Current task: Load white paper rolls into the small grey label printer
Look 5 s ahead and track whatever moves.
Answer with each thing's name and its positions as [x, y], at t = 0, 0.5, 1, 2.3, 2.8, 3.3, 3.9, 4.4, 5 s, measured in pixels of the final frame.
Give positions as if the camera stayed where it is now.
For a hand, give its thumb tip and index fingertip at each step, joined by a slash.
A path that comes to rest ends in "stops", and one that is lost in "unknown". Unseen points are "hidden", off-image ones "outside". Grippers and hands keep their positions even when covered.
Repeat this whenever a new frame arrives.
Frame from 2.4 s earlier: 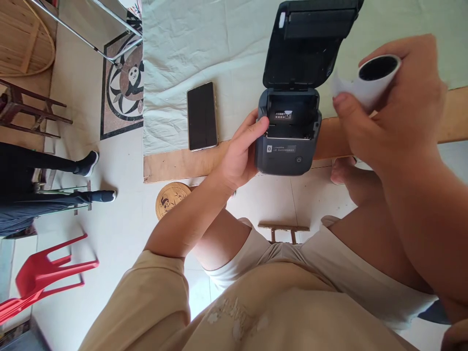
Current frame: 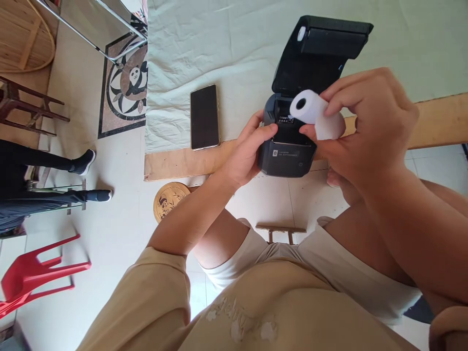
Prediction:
grey label printer: [291, 127] [290, 126] [289, 120] [292, 137] stops
thick white paper roll with narrow core: [316, 112] [297, 125] [289, 133] [285, 169] [286, 167] stops
left hand: [282, 111]/[278, 115] [281, 112]/[280, 115] [287, 130]/[269, 99] [286, 137]/[281, 116] [290, 142]/[279, 116] [293, 140]/[279, 116] [291, 135]/[277, 117] stops
right hand: [296, 127]/[312, 116] [310, 125]/[297, 131] [297, 151]/[291, 149] [288, 152]/[298, 100] [289, 147]/[295, 99] [288, 145]/[294, 100] [288, 145]/[295, 98] [290, 148]/[298, 102] [289, 146]/[298, 101]

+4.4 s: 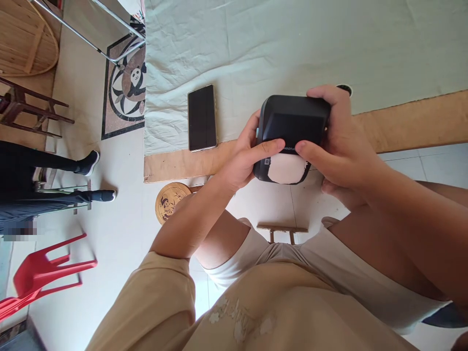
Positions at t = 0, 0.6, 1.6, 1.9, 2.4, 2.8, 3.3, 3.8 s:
left hand: [287, 138]/[277, 117] [285, 136]/[277, 117] [289, 140]/[280, 115] [295, 142]/[279, 119] [286, 126]/[283, 115] [255, 113]/[279, 108] [261, 109]/[281, 95] [251, 103]/[280, 106]
right hand: [287, 150]/[295, 102] [286, 147]/[295, 101] [286, 152]/[296, 106] [284, 149]/[293, 106] [289, 150]/[296, 105] [301, 146]/[298, 100] [306, 147]/[307, 94] [286, 153]/[298, 93]

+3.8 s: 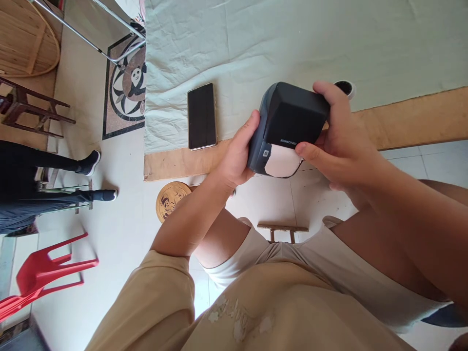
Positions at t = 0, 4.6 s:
thin white paper roll with wide black core: [344, 91] [343, 101]
right hand: [286, 150]/[297, 91] [331, 119]/[326, 95]

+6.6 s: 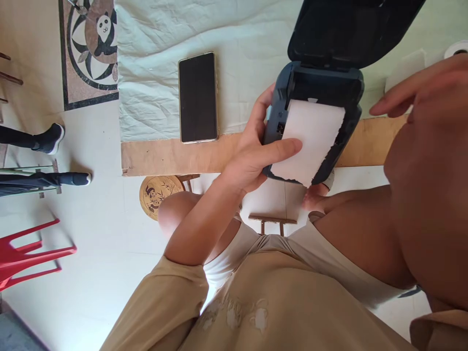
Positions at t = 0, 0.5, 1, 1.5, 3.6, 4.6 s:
grey label printer: [314, 112] [311, 116] [325, 125] [317, 120] [309, 110] [315, 114]
thin white paper roll with wide black core: [313, 127] [307, 160] [308, 170] [305, 164] [390, 110] [372, 113]
thick white paper roll with narrow core: [456, 52] [456, 52] [456, 52] [456, 52] [456, 52] [418, 70]
left hand: [313, 123]/[286, 88] [308, 122]/[284, 80] [327, 90]/[313, 100] [280, 86]/[312, 89] [261, 92]/[292, 96] [293, 94]/[304, 105]

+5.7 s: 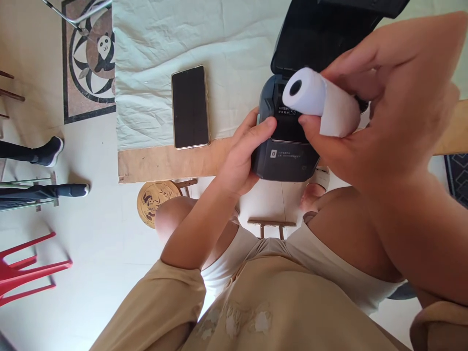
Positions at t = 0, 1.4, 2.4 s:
thick white paper roll with narrow core: [320, 100] [292, 165] [285, 160]
left hand: [281, 87]/[284, 113] [300, 137]/[276, 106] [289, 109]/[280, 111]
right hand: [305, 121]/[304, 83] [403, 71]/[371, 34] [288, 134]/[298, 82]

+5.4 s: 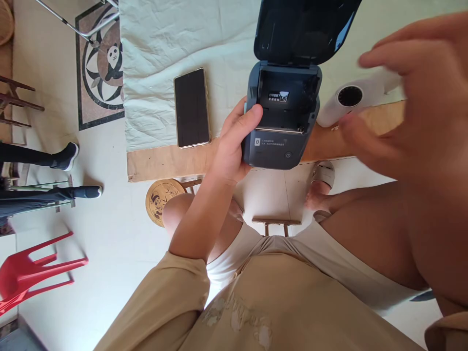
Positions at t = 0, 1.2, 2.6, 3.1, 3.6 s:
grey label printer: [282, 105] [284, 109] [290, 114] [292, 119] [292, 119]
thin white paper roll with wide black core: [347, 101] [318, 92] [287, 149] [285, 157] [281, 161]
left hand: [250, 81]/[271, 106] [273, 92]/[275, 99] [286, 131]/[262, 88] [300, 113]/[275, 103] [294, 118]/[275, 102]
right hand: [348, 106]/[352, 57] [313, 112]/[313, 78] unknown

